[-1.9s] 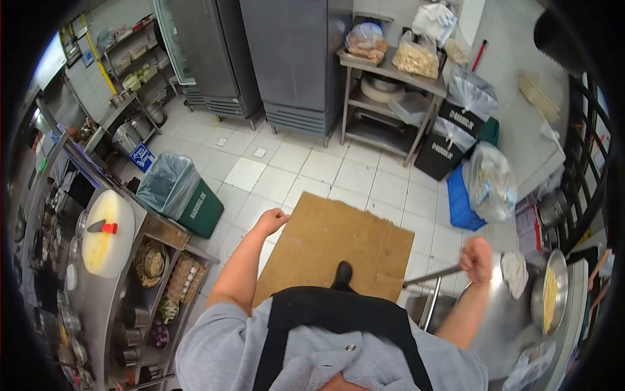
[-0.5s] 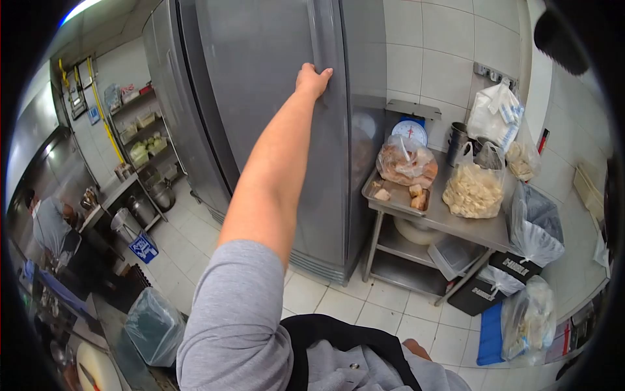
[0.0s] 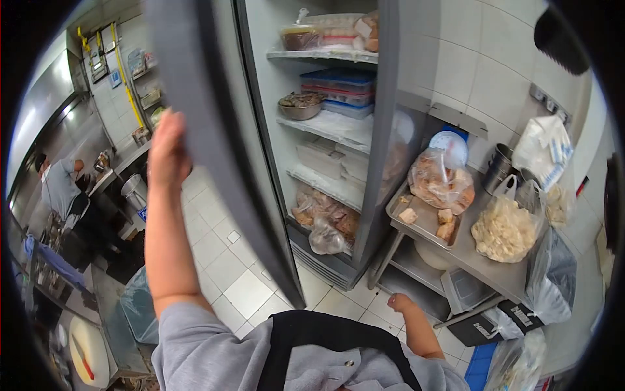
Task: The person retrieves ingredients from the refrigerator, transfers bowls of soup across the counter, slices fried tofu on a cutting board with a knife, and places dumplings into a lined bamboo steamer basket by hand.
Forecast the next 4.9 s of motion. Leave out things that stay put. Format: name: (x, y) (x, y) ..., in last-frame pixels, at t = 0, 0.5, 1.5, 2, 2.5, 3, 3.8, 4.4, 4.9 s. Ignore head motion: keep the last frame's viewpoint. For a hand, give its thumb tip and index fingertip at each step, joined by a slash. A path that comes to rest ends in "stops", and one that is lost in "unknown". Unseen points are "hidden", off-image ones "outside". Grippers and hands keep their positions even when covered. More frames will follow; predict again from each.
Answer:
gray refrigerator door: (217, 152) (194, 206) (222, 209) (232, 162) stops
clear plastic bag of frozen food: (326, 238) (326, 238) (326, 238) (305, 273) (302, 281) (297, 268) hidden hidden hidden
left hand: (174, 114)/(185, 97) (119, 183)/(114, 178) (146, 224)/(139, 223) (232, 334)/(226, 331) (242, 333)/(240, 332) (282, 269)/(289, 275) (350, 211)/(350, 206) (356, 196)/(357, 194) (353, 196)/(352, 190)
right hand: (387, 302)/(390, 301) (334, 187)/(333, 182) (300, 292)/(304, 294) (308, 267)/(316, 270) (303, 282)/(305, 285) (310, 277)/(307, 276) (349, 217)/(357, 211) (350, 204)/(359, 202) (352, 205)/(360, 204)

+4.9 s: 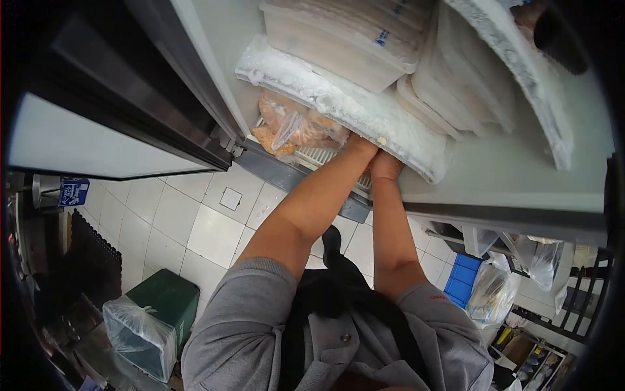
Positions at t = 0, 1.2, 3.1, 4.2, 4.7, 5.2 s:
white plastic tray of dumplings: hidden hidden hidden (409, 263) (199, 208) (157, 221)
left hand: (393, 119)/(384, 101) (196, 247)/(195, 234) unknown

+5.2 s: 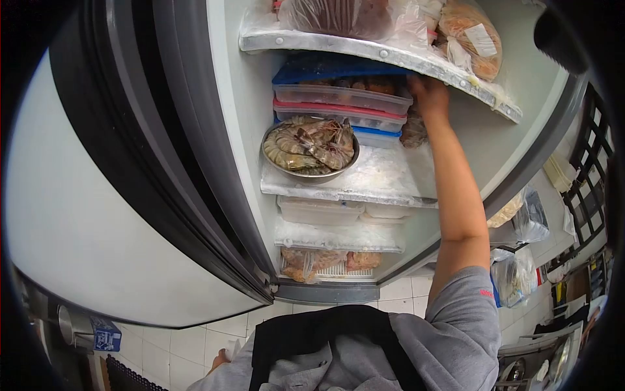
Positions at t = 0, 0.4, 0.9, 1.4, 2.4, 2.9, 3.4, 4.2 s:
gray refrigerator door: (83, 230) (83, 230) (83, 230) (83, 230) (83, 230) (83, 230) (83, 230) (98, 212)
white plastic tray of dumplings: (234, 350) (237, 327) (230, 341) (236, 335) (238, 337) (234, 337) (236, 340) (82, 328)
blue container lid: (340, 68) (325, 67) (319, 66) (321, 66) (320, 66) (324, 65) (342, 79) (342, 79)
bunch of golden fried rolls: hidden hidden hidden hidden hidden hidden (410, 138) (418, 369)
left hand: (231, 359)/(222, 345) (238, 337)/(224, 322) (231, 350)/(217, 337) (240, 344)/(223, 332) (243, 345)/(226, 332) (240, 347)/(223, 335) (238, 347)/(221, 334) (97, 322)/(90, 319)
right hand: (411, 78)/(413, 71) (354, 69)/(357, 62) (323, 98)/(324, 90) (341, 84)/(338, 79) (321, 86)/(323, 84) (338, 97)/(338, 84) (410, 157)/(409, 122) (398, 350)/(406, 348)

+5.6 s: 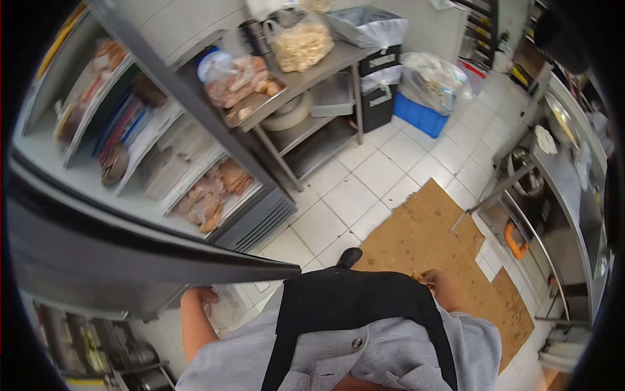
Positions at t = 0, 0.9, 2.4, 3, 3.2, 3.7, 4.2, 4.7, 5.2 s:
white plastic tray of dumplings: (225, 308) hidden (567, 314) hidden hidden hidden hidden hidden hidden
bunch of golden fried rolls: (421, 279) (462, 323) outside outside outside hidden hidden hidden hidden
left hand: (221, 297)/(211, 282) (376, 164)/(376, 149) (566, 312)/(567, 312) unknown
right hand: (422, 282)/(422, 277) (456, 331)/(461, 327) outside outside unknown

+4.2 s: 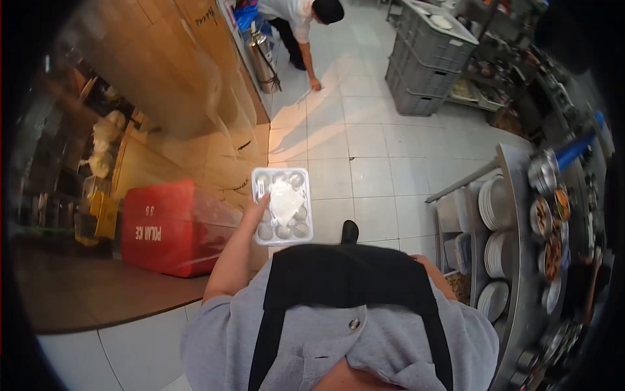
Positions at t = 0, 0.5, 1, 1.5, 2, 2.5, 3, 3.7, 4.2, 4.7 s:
white plastic tray of dumplings: (282, 205) (274, 158) (293, 90) hidden hidden hidden outside outside outside outside
bunch of golden fried rolls: (386, 213) (394, 137) (377, 66) (362, 23) (370, 13) (385, 4) outside outside outside outside
left hand: (270, 195)/(261, 189) (280, 149)/(274, 151) (299, 90)/(292, 94) unknown
right hand: (403, 262)/(406, 259) (393, 136)/(394, 132) (410, 97)/(413, 101) (359, 14)/(360, 18) (366, 6)/(367, 9) outside/(384, 0) outside outside outside outside

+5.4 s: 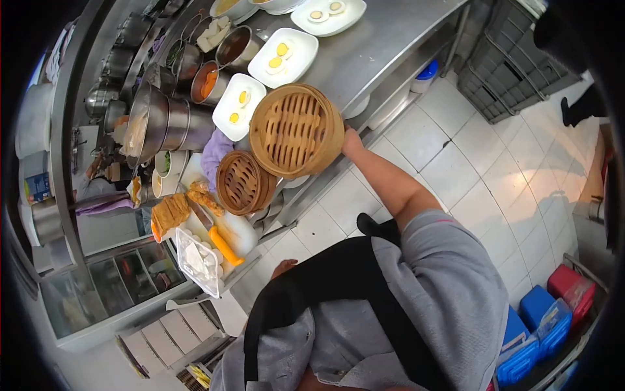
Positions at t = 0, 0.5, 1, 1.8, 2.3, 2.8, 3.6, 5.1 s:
bunch of golden fried rolls: (201, 194) (201, 194) (201, 194) (201, 194) (191, 195) (213, 178) (230, 186) (230, 186)
right hand: (334, 135)/(338, 130) (321, 133)/(324, 125) (345, 142)/(345, 134) (211, 149)/(219, 144) (195, 205)/(185, 185) (209, 196)/(206, 167) (223, 78)/(225, 66) outside

